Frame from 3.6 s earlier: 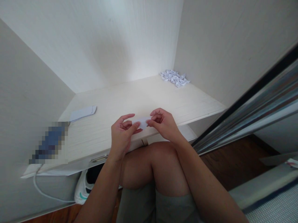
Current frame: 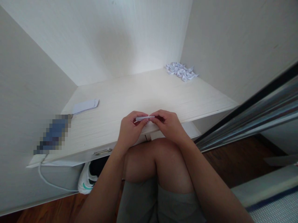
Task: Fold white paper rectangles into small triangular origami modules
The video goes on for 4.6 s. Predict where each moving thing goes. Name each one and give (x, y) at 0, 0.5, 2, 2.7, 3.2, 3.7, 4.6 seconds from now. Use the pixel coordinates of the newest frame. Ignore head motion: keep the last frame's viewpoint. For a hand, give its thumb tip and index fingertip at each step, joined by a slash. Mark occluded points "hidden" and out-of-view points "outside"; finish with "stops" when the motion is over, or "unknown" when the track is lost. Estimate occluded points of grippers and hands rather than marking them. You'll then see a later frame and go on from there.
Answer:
folded white paper piece: (145, 118) (145, 118) (148, 120) (149, 115) (150, 122) (166, 162) (148, 120)
left hand: (149, 118)/(148, 116) (150, 118)/(149, 117) (148, 118)/(148, 117) (138, 111)/(136, 112) (152, 121)/(148, 112) (167, 167)/(159, 154) (149, 121)/(145, 118)
right hand: (149, 118)/(148, 118) (150, 116)/(148, 119) (151, 114)/(152, 119) (154, 110)/(156, 115) (149, 118)/(150, 121) (186, 178)/(172, 156) (149, 118)/(146, 116)

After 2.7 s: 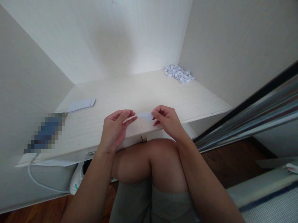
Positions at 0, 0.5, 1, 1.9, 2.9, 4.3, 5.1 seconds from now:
folded white paper piece: (145, 116) (146, 123) (159, 163) (144, 121) (146, 119) (142, 121) (140, 124)
left hand: (134, 111)/(132, 112) (148, 122)/(144, 113) (160, 168)/(153, 154) (145, 121)/(141, 119) (147, 121)/(144, 119) (142, 122)/(140, 122) (140, 123)/(137, 129)
right hand: (151, 111)/(152, 116) (145, 119)/(146, 121) (178, 179)/(166, 157) (145, 118)/(142, 117) (148, 119)/(143, 118) (145, 122)/(139, 121) (144, 124)/(142, 121)

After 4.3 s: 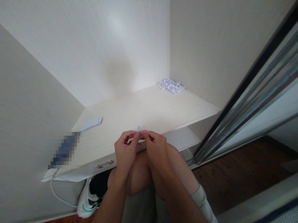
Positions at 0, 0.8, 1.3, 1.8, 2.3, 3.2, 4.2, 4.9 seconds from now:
folded white paper piece: (140, 131) (137, 134) (138, 134) (136, 135) (140, 139) (138, 137) (142, 138) (142, 139)
left hand: (140, 132)/(138, 133) (136, 133)/(135, 138) (140, 133)/(135, 131) (138, 131)/(131, 131) (141, 136)/(137, 134) (139, 138)/(138, 141) (142, 141)/(144, 142) (141, 142)/(143, 143)
right hand: (142, 131)/(137, 132) (140, 133)/(138, 131) (141, 134)/(140, 131) (136, 140)/(137, 134) (141, 136)/(139, 133) (141, 140)/(135, 140) (142, 138)/(143, 136) (146, 139)/(142, 139)

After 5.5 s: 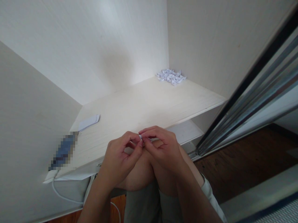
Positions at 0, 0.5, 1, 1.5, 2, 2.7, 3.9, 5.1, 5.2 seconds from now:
left hand: (140, 142)/(142, 143) (141, 146)/(144, 148) (140, 144)/(142, 147) (142, 140)/(138, 136) (137, 136)/(135, 140) (130, 139)/(128, 134) stops
right hand: (144, 137)/(140, 139) (143, 141)/(140, 141) (144, 142)/(139, 142) (145, 143)/(139, 143) (143, 147)/(140, 142) (146, 140)/(147, 134) (151, 136)/(147, 136) (148, 140)/(150, 137) (148, 139)/(151, 135)

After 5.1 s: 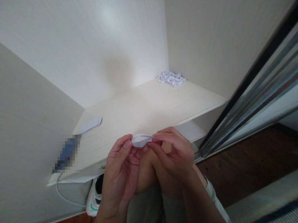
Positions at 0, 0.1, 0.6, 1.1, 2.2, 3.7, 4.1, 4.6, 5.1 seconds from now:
folded white paper piece: (141, 140) (142, 141) (142, 147) (143, 153) (138, 146) (137, 149) (138, 150) (139, 149) (140, 146)
left hand: (133, 140)/(130, 135) (132, 141)/(129, 135) (132, 144)/(133, 139) (135, 149)/(136, 145) (130, 140)/(132, 136) (129, 146)/(127, 139) (129, 148)/(127, 142) stops
right hand: (149, 141)/(151, 139) (149, 141)/(152, 137) (157, 146)/(155, 143) (154, 162)/(153, 153) (146, 148)/(147, 145) (151, 151)/(148, 153) (149, 156)/(149, 155) (149, 153)/(149, 153) (157, 146)/(150, 148)

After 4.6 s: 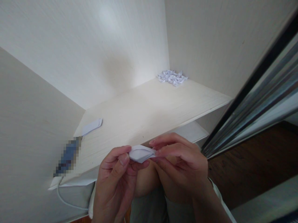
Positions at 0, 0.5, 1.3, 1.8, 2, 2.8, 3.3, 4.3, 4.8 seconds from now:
folded white paper piece: (141, 154) (142, 150) (143, 154) (140, 155) (140, 156) (140, 162) (138, 159) (142, 163) (143, 162)
left hand: (131, 155)/(129, 148) (131, 154)/(130, 147) (130, 156)/(129, 148) (136, 161)/(127, 150) (135, 162)/(126, 151) (141, 171)/(128, 161) (141, 169)/(125, 157) (143, 172)/(129, 165) (146, 167)/(137, 151)
right hand: (152, 158)/(153, 158) (161, 150)/(153, 152) (154, 154)/(159, 153) (152, 158)/(157, 155) (153, 158)/(155, 157) (153, 158)/(154, 160) (154, 159)/(148, 163) (159, 153)/(161, 166) (152, 173)/(151, 163)

